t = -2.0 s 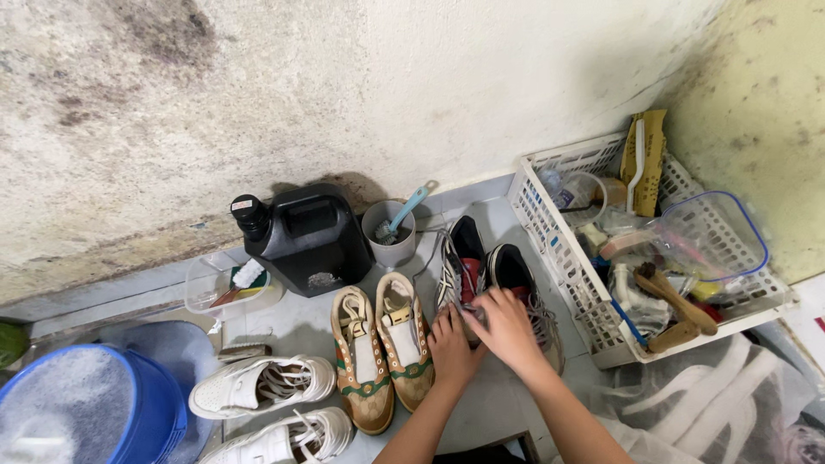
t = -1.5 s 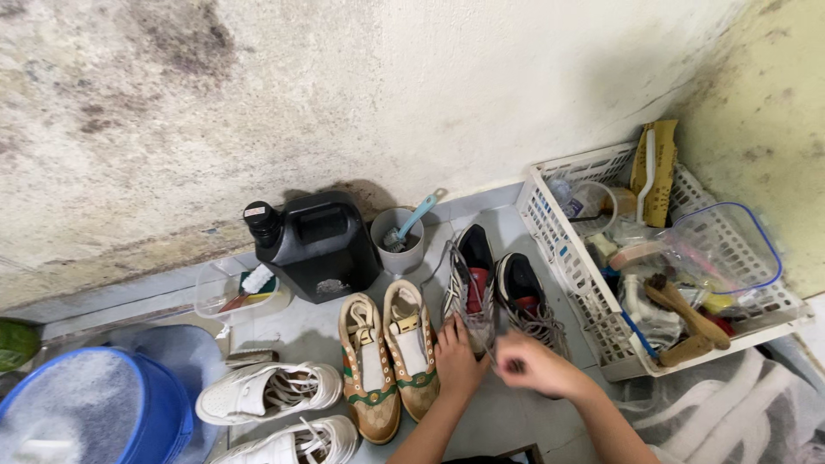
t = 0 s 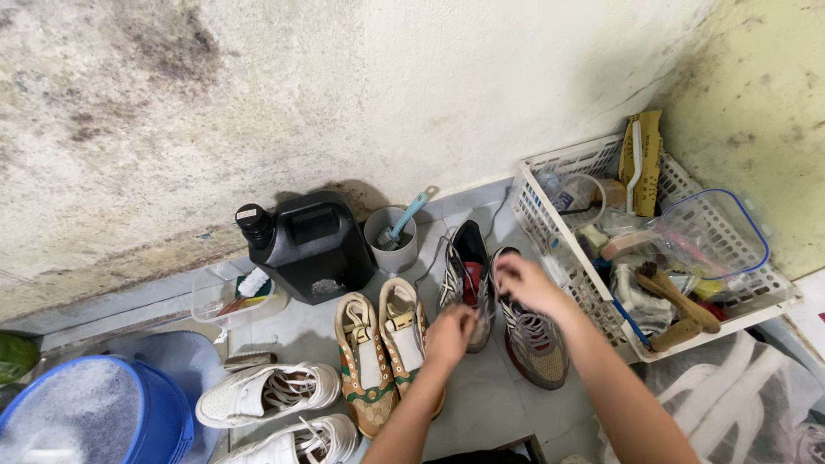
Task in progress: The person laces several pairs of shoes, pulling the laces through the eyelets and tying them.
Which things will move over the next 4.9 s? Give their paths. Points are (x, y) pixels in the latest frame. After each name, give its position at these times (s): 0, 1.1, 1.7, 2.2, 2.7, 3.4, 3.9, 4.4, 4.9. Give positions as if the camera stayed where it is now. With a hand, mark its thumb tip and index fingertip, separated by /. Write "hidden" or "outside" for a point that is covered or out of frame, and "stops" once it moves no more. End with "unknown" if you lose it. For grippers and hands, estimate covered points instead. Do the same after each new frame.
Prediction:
grey sneaker with red tongue: (468, 284) (466, 288) (462, 290) (458, 295) stops
grey shoelace: (482, 291) (475, 297) (472, 303) (457, 305) (451, 302) (450, 304) (460, 306) (470, 304) (448, 259)
left hand: (476, 316)/(473, 314) (474, 318)/(470, 313) (469, 312)/(466, 318) (447, 285)/(446, 302) (448, 319)/(450, 335) (440, 304)/(433, 334) (430, 297)/(435, 290) (465, 335)/(457, 318) (429, 216)/(417, 216)
right hand: (501, 275)/(496, 267) (456, 342)/(477, 306) (454, 339)/(476, 310) (452, 341)/(474, 308) (450, 343)/(473, 306) (466, 318)/(472, 308) (501, 297)/(501, 298) (522, 291)/(524, 284) (495, 284)/(491, 278)

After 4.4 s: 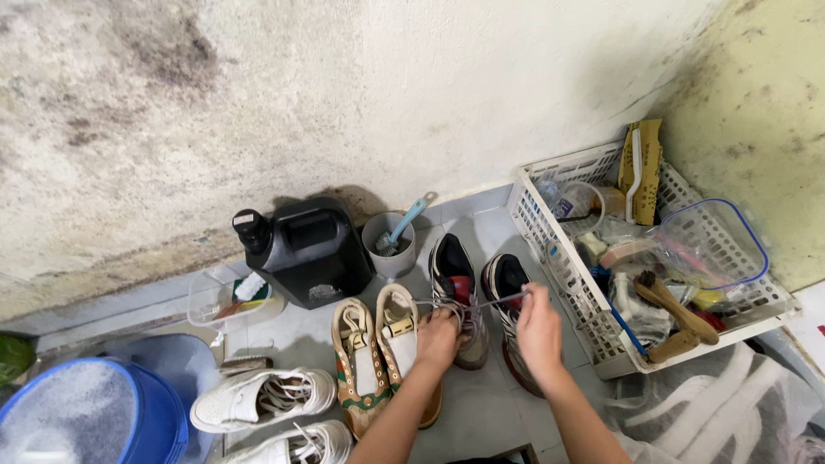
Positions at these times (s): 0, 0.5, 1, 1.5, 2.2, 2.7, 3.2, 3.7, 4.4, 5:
grey shoelace: (472, 307) (450, 261) (451, 289) (460, 303) (507, 251) (552, 277) (484, 296) (507, 297) (521, 295) (479, 276)
left hand: (466, 338)/(458, 321) (432, 218)/(419, 218) (472, 361)/(450, 318) (496, 352)/(445, 312) (478, 342)/(429, 302) (465, 313)/(456, 290) (442, 300)/(447, 309) (370, 280)/(383, 292) (479, 340)/(465, 327) (499, 323)/(460, 231)
right hand: (525, 294)/(526, 287) (498, 287)/(494, 280) (472, 330)/(467, 319) (477, 339)/(481, 331) (544, 204)/(545, 206) (670, 143)/(683, 163) (467, 318)/(484, 320) (515, 317)/(513, 326) (580, 294)/(573, 295) (495, 277)/(493, 273)

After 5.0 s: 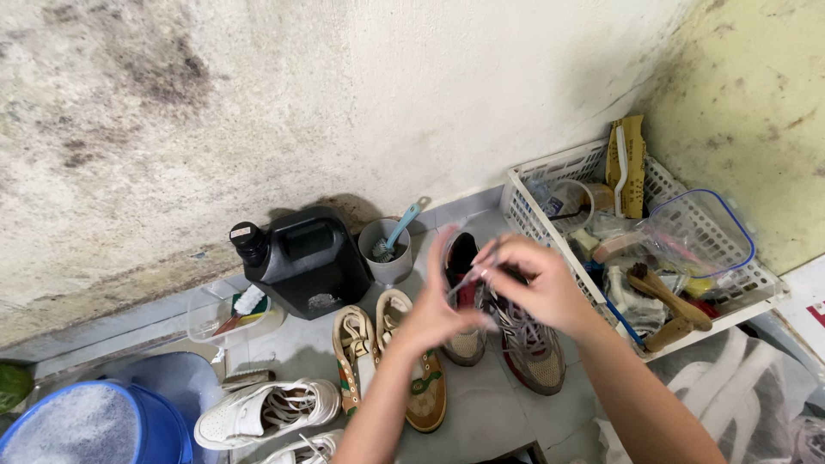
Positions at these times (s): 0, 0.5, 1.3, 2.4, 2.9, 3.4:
grey sneaker with red tongue: (463, 299) (463, 299) (463, 299) (465, 318) (462, 304) (453, 274)
grey shoelace: (472, 276) (465, 273) (502, 273) hidden hidden hidden
grey sneaker with red tongue: (525, 329) (525, 329) (525, 329) (525, 329) (530, 311) (515, 324)
left hand: (493, 320)/(451, 234) (450, 282)/(463, 281) (454, 293)/(465, 293) (451, 308)/(448, 292) (439, 295)/(450, 281) (492, 326)/(490, 314)
right hand: (487, 276)/(485, 272) (520, 297)/(515, 303) (545, 263)/(518, 253) (456, 301)/(455, 297) (506, 275)/(508, 264) (508, 358)/(532, 329)

